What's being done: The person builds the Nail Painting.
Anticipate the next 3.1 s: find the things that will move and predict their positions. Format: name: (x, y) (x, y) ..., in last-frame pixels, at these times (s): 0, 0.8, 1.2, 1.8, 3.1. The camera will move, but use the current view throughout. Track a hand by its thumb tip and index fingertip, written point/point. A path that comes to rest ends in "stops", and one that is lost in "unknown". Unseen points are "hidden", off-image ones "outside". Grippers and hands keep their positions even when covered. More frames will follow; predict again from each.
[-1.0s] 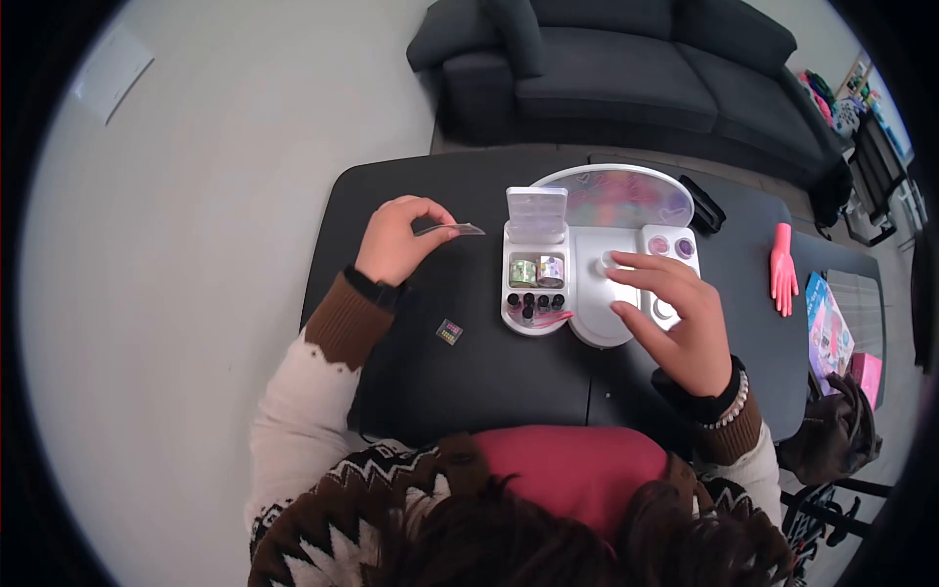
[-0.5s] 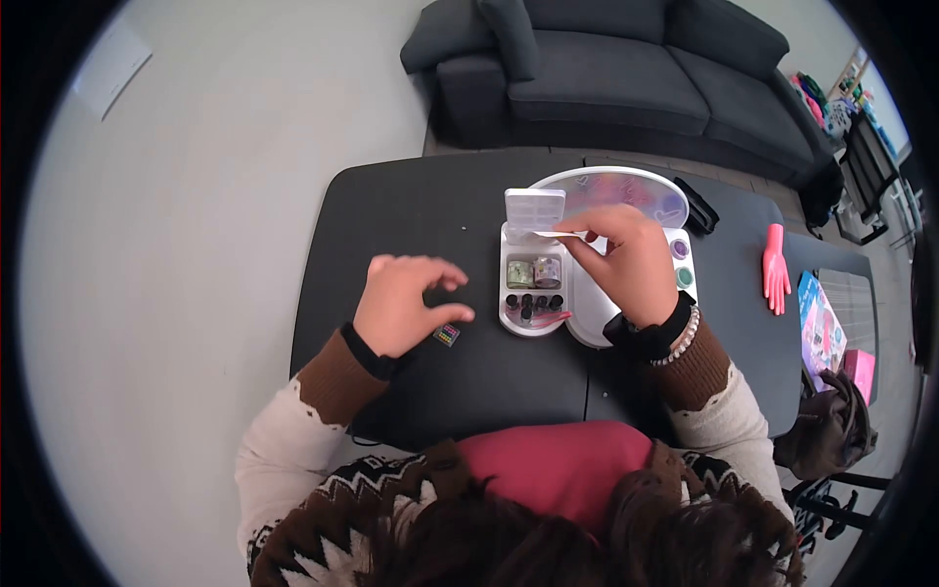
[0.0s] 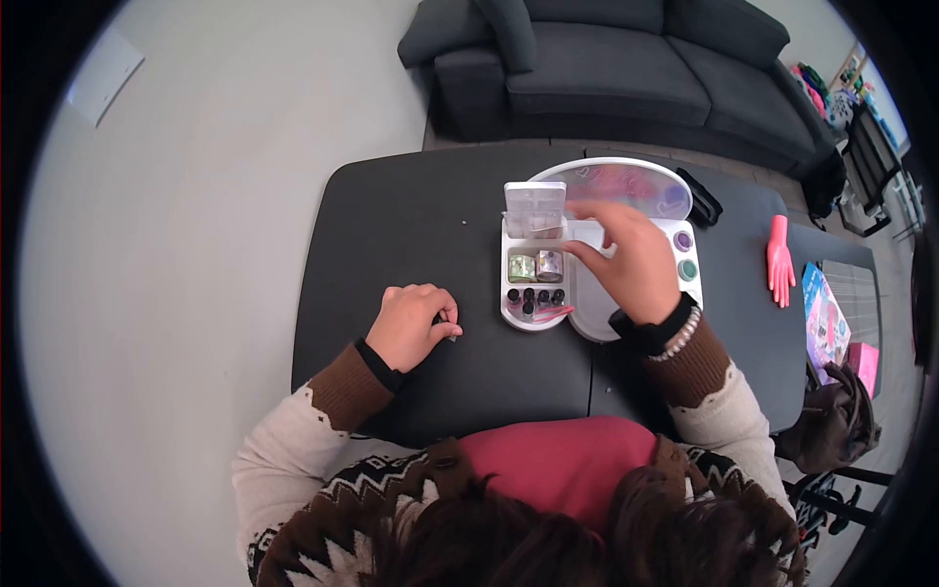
pink practice hand: (779, 260) (779, 260) (782, 257) (791, 247) (606, 227)
white nail salon station: (600, 252) (600, 252) (600, 252) (600, 252) (587, 239)
left hand: (456, 327)/(445, 318) (515, 234)/(504, 228) (511, 251)/(500, 206) (498, 281)/(482, 218) (535, 333)/(486, 210)
right hand: (574, 241)/(578, 210) (779, 283)/(784, 267) (779, 281)/(792, 249) (775, 267)/(795, 251) (601, 289)/(616, 224)

